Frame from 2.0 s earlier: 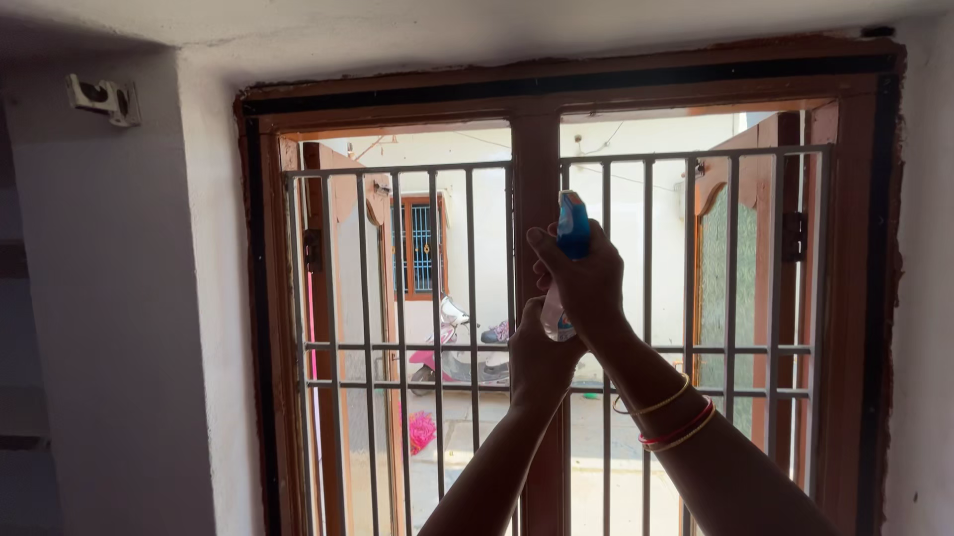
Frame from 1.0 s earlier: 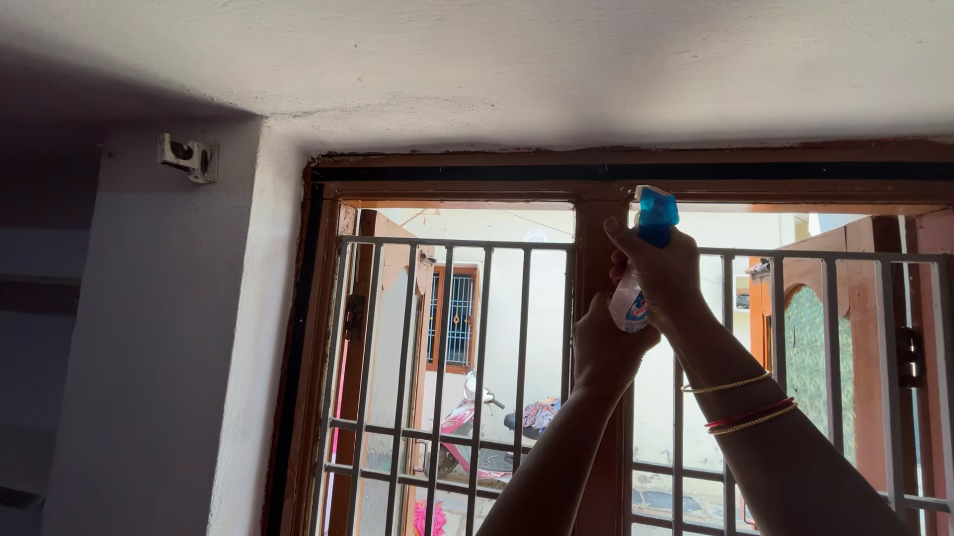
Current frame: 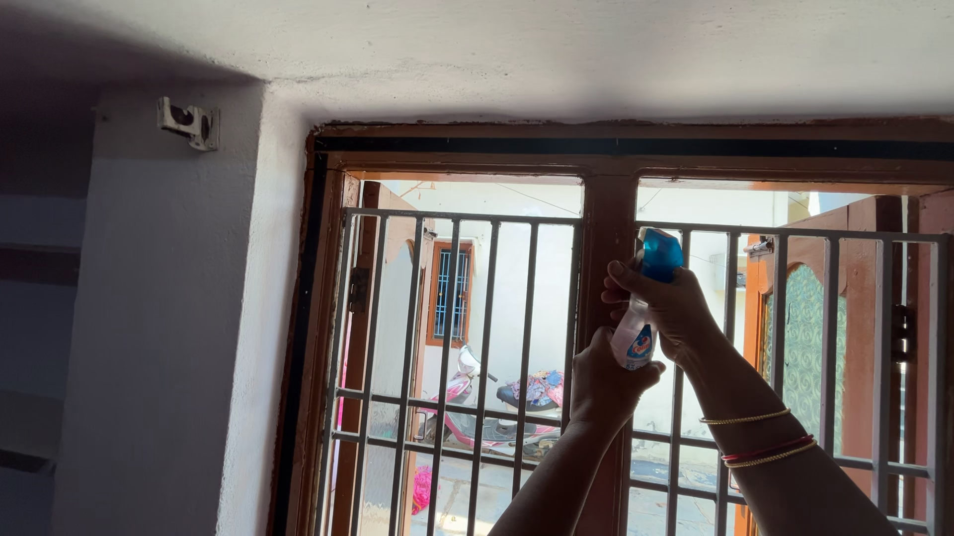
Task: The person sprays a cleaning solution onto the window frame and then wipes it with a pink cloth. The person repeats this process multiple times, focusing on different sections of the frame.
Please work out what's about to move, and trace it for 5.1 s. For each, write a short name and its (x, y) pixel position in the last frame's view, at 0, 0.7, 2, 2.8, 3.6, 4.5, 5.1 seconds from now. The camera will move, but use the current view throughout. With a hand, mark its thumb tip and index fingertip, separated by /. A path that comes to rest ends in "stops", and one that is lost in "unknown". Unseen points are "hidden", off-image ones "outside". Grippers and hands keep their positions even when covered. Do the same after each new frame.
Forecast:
clear spray bottle with blue trigger head: (644, 298) (632, 365) outside outside outside outside outside
left hand: (663, 367)/(624, 347) (654, 435)/(618, 412) outside outside outside outside outside
right hand: (615, 272)/(620, 278) (602, 339)/(608, 342) outside outside outside outside outside

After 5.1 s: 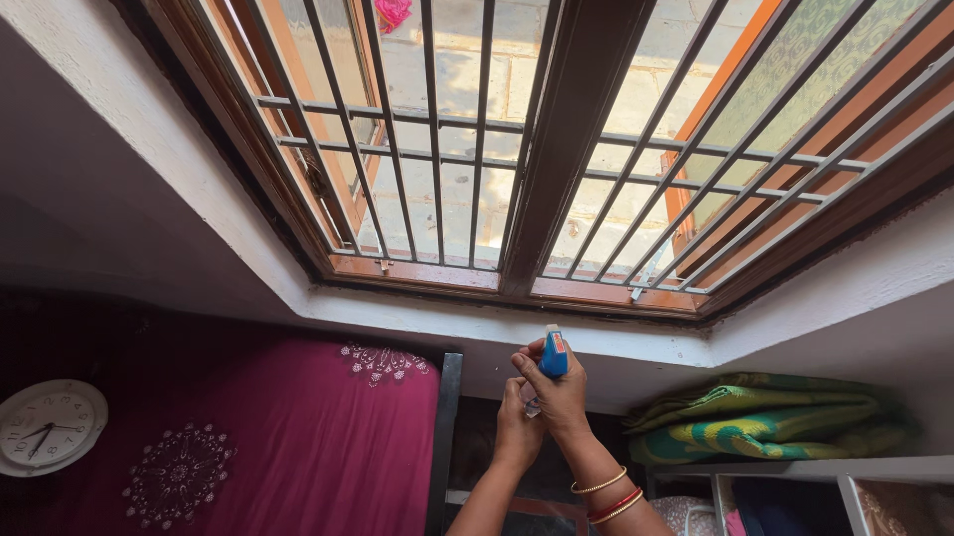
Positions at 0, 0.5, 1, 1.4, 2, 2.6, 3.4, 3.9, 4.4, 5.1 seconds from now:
clear spray bottle with blue trigger head: (546, 374) (533, 389) (525, 397) (507, 395) (483, 383) (450, 342) (397, 302) (412, 308) (438, 307) (472, 305)
left hand: (556, 406)/(532, 386) (537, 416)/(519, 404) (533, 436)/(513, 417) (520, 425)/(498, 414) (504, 416)/(479, 405) (484, 356)/(465, 338) (434, 310)/(423, 308) (448, 330)/(423, 321) (468, 338)/(444, 341) (492, 346)/(464, 340)
right hand: (517, 359)/(531, 355) (505, 368)/(519, 381) (499, 380)/(510, 380) (477, 379)/(493, 388) (452, 373)/(465, 368) (416, 343)/(439, 336) (367, 308)/(395, 299) (379, 309)/(408, 310) (408, 300)/(429, 308) (448, 284)/(460, 293)

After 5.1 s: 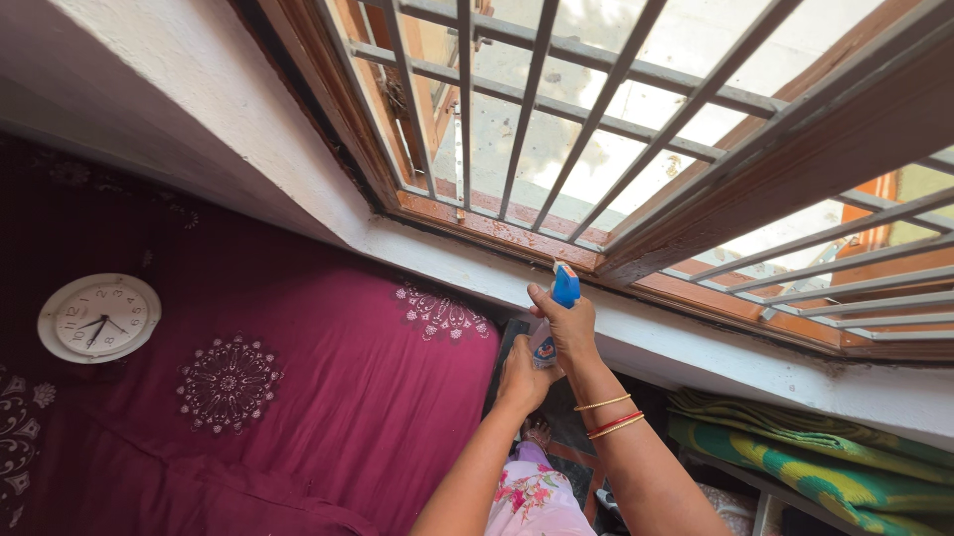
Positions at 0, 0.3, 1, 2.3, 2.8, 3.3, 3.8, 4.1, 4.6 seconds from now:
clear spray bottle with blue trigger head: (555, 316) (572, 324) (647, 357) (774, 405) (828, 429) (897, 453) outside outside outside
left hand: (566, 368)/(534, 347) (578, 381)/(547, 355) (633, 417)/(606, 379) (750, 461)/(723, 419) (789, 480)/(766, 433) (846, 497)/(829, 445) outside outside outside
right hand: (533, 288)/(543, 299) (553, 294)/(563, 301) (642, 320)/(642, 334) (779, 368)/(773, 382) (842, 394)/(838, 407) (918, 417)/(919, 429) outside outside outside

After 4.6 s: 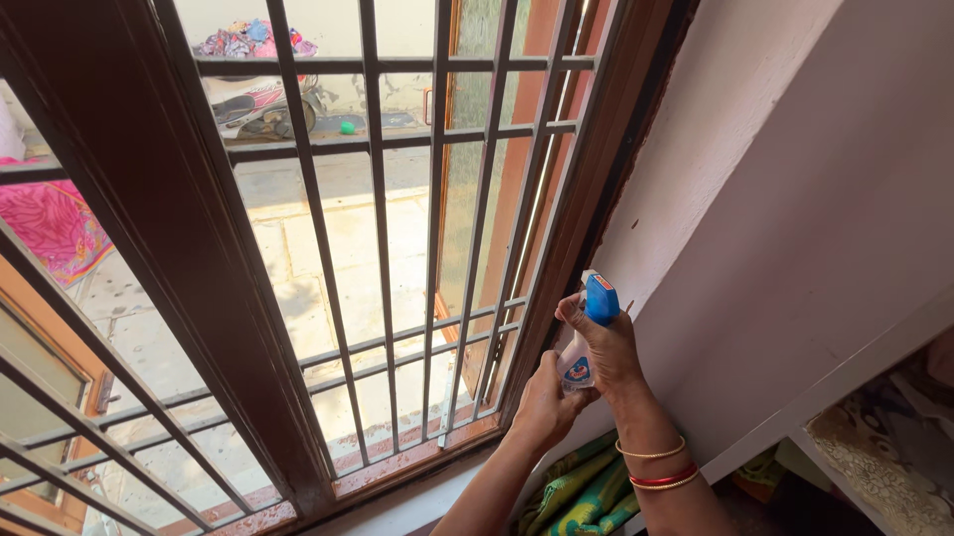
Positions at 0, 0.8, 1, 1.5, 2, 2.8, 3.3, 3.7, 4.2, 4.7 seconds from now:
clear spray bottle with blue trigger head: (589, 332) (642, 287) (649, 260) (670, 173) (719, 34) outside outside outside outside outside
left hand: (599, 391)/(566, 369) (636, 358)/(601, 329) (646, 335)/(605, 310) (669, 254)/(629, 231) (712, 141)/(665, 116) outside outside outside outside outside
right hand: (565, 307)/(569, 306) (615, 247)/(632, 257) (625, 223)/(634, 224) (641, 125)/(654, 140) outside outside outside outside outside unknown

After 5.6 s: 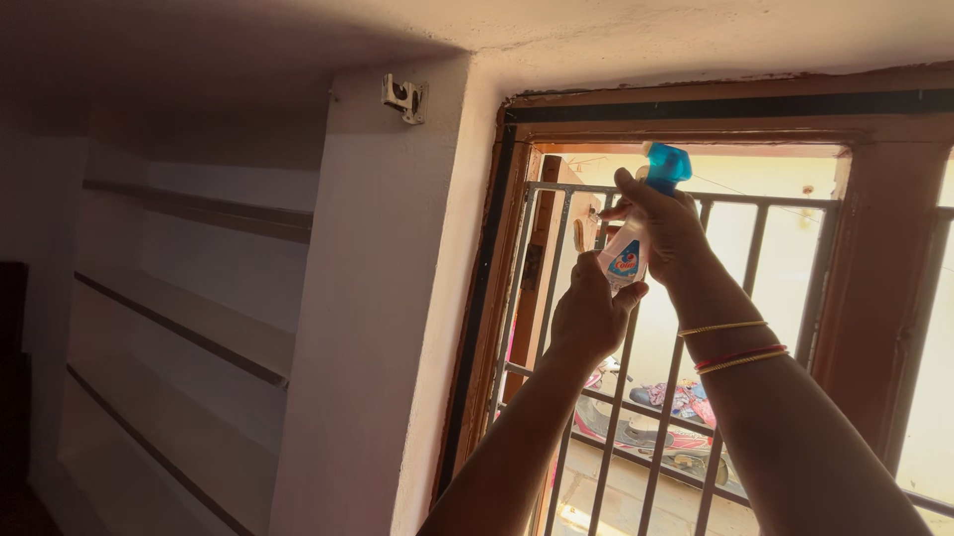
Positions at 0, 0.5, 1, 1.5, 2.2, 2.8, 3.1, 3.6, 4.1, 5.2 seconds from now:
clear spray bottle with blue trigger head: (641, 222) (580, 255) (558, 335) (537, 425) (509, 517) outside outside outside outside outside
left hand: (642, 286)/(597, 263) (590, 306)/(556, 287) (565, 389)/(542, 373) (542, 480)/(524, 456) outside outside outside outside outside outside
right hand: (621, 176)/(625, 194) (561, 211)/(569, 232) (541, 302)/(545, 308) (533, 390)/(523, 400) (497, 485)/(493, 489) outside outside outside outside outside

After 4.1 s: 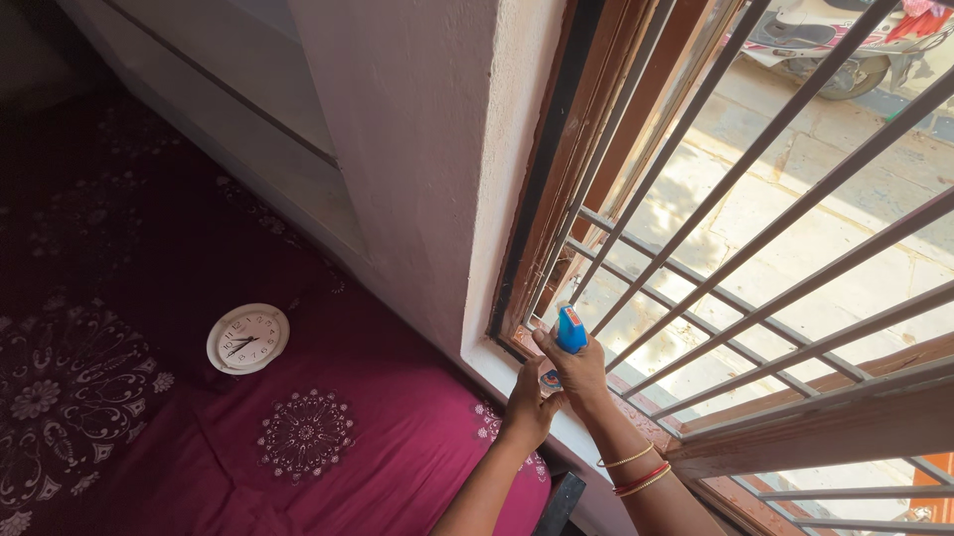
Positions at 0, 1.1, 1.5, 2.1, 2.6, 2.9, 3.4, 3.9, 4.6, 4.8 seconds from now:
clear spray bottle with blue trigger head: (562, 350) (580, 406) (612, 376) (673, 368) (714, 374) (755, 381) (685, 400) (475, 420) (414, 352) (412, 356)
left hand: (567, 392)/(544, 355) (589, 446)/(570, 414) (615, 424)/(594, 378) (671, 422)/(647, 363) (696, 423)/(682, 363) (731, 441)/(715, 374) (685, 436)/(664, 389) (484, 439)/(464, 409) (421, 369)/(405, 347) (420, 371)/(405, 347)
right hand: (537, 333)/(549, 341) (557, 387)/(570, 393) (593, 369)/(598, 348) (655, 341)/(665, 342) (700, 355)/(702, 345) (752, 381)/(751, 347) (654, 400)/(672, 381) (474, 449)/(482, 408) (476, 436)/(484, 406) (477, 434)/(485, 404)

